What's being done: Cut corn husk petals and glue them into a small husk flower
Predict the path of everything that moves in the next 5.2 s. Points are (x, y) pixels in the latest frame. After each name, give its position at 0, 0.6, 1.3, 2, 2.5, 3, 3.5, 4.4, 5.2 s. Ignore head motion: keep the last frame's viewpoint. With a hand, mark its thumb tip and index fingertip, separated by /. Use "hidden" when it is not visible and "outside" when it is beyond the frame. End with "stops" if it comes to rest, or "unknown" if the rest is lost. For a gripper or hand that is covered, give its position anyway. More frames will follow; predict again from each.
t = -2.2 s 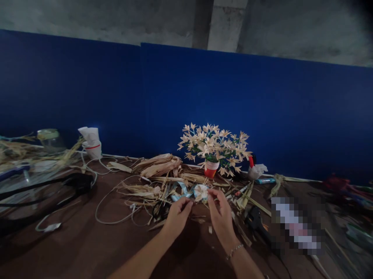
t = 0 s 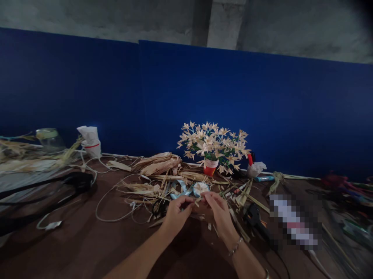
black hot glue gun: (255, 219) (255, 219) (255, 219) (255, 219) (255, 219) (255, 219) (255, 219) hidden (229, 212)
small corn husk flower: (196, 202) (199, 211) (197, 207) (198, 209) (198, 209) (197, 208) (199, 207) (194, 199) (191, 202)
left hand: (194, 203)/(195, 205) (198, 211)/(198, 215) (200, 211)/(198, 208) (201, 213)/(196, 213) (199, 213)/(195, 213) (198, 210)/(195, 214) (197, 210)/(197, 211) (194, 201)/(194, 205) (192, 201)/(191, 203)
right hand: (206, 194)/(203, 197) (200, 202)/(203, 208) (202, 202)/(203, 207) (203, 205)/(203, 210) (201, 205)/(203, 209) (204, 206)/(204, 209) (204, 203)/(204, 208) (238, 198)/(236, 196) (225, 213)/(225, 209)

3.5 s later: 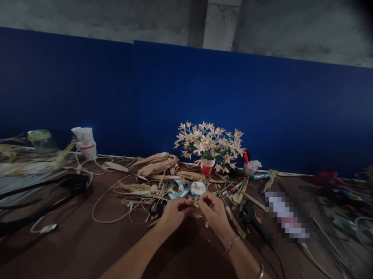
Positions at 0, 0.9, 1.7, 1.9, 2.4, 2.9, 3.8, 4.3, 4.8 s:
black hot glue gun: (250, 215) hidden (224, 209) (202, 213) (202, 212) (202, 213) (206, 209) (246, 213) (246, 219)
small corn husk flower: (196, 205) (191, 198) (188, 201) (186, 199) stops
left hand: (194, 208)/(194, 210) (191, 199)/(191, 203) (189, 200)/(188, 202) (186, 198)/(185, 201) (186, 198)/(186, 202) (186, 198)/(186, 202) (186, 198)/(186, 201) (185, 198)/(185, 201) (183, 196)/(183, 200)
right hand: (201, 201)/(201, 206) (234, 196)/(232, 194) (221, 210)/(221, 207) (208, 218)/(202, 211) (209, 217)/(202, 210) (209, 217)/(202, 210) (208, 217)/(208, 218) (253, 224)/(251, 216) (206, 215)/(203, 217)

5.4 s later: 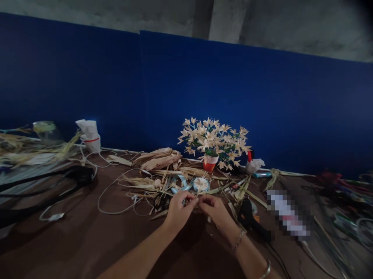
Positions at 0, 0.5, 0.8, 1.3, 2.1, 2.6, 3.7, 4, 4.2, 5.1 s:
right hand: (198, 203)/(198, 205) (200, 203)/(201, 206) (204, 206)/(204, 208) (204, 202)/(201, 203) (202, 201)/(201, 204) (208, 199)/(204, 200) (206, 197)/(204, 197) (207, 197)/(204, 197) (206, 197)/(204, 198) (211, 199)/(208, 197)

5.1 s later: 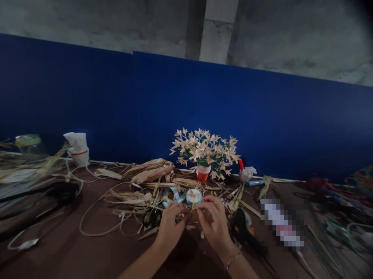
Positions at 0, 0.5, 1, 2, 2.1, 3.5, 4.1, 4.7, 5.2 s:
black hot glue gun: (242, 227) (242, 227) (242, 227) (242, 223) (245, 219) (205, 229) (205, 228) (206, 229) (215, 231)
right hand: (202, 211)/(200, 210) (200, 212)/(198, 211) (199, 213)/(197, 212) (253, 234)/(248, 221) (251, 228)/(248, 217) (209, 235)/(203, 227) (208, 234)/(201, 225) (208, 233)/(202, 227) (213, 224)/(213, 219)

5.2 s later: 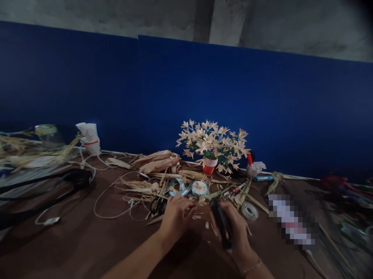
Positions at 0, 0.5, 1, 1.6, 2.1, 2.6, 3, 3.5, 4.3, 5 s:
black hot glue gun: (221, 223) (243, 201) (250, 218) stops
small corn husk flower: (195, 205) (191, 197) (191, 196) (195, 200) (197, 202) (197, 206) (188, 197) (192, 198) stops
left hand: (195, 207)/(196, 209) (190, 200)/(191, 203) (190, 200)/(191, 202) (191, 201)/(192, 203) (194, 205)/(195, 208) (193, 207)/(197, 211) (186, 196)/(186, 199) (193, 201)/(191, 204) (196, 205)/(194, 211) (197, 204)/(194, 209)
right hand: (218, 216)/(219, 212) (247, 222)/(245, 206) (224, 214)/(220, 216) (197, 207)/(199, 209) (199, 207)/(199, 209) (199, 209)/(199, 213) (209, 204)/(208, 205) (201, 206)/(199, 208) (203, 205)/(201, 209) (206, 200)/(207, 206)

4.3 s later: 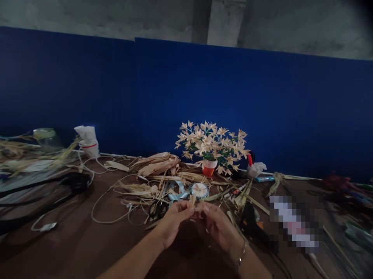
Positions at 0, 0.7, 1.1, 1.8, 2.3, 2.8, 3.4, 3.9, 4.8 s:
left hand: (195, 209)/(194, 215) (197, 207)/(194, 212) (197, 208)/(194, 212) (197, 209)/(194, 213) (198, 210)/(195, 215) (196, 208)/(193, 213) (197, 212)/(192, 216) (198, 217)/(194, 218) (197, 219)/(194, 221)
right hand: (202, 208)/(201, 213) (205, 203)/(206, 209) (204, 202)/(203, 206) (202, 209)/(206, 211) (204, 208)/(207, 209) (202, 212)/(202, 202) (205, 209)/(202, 212) (205, 210)/(202, 213) (202, 215)/(201, 210)

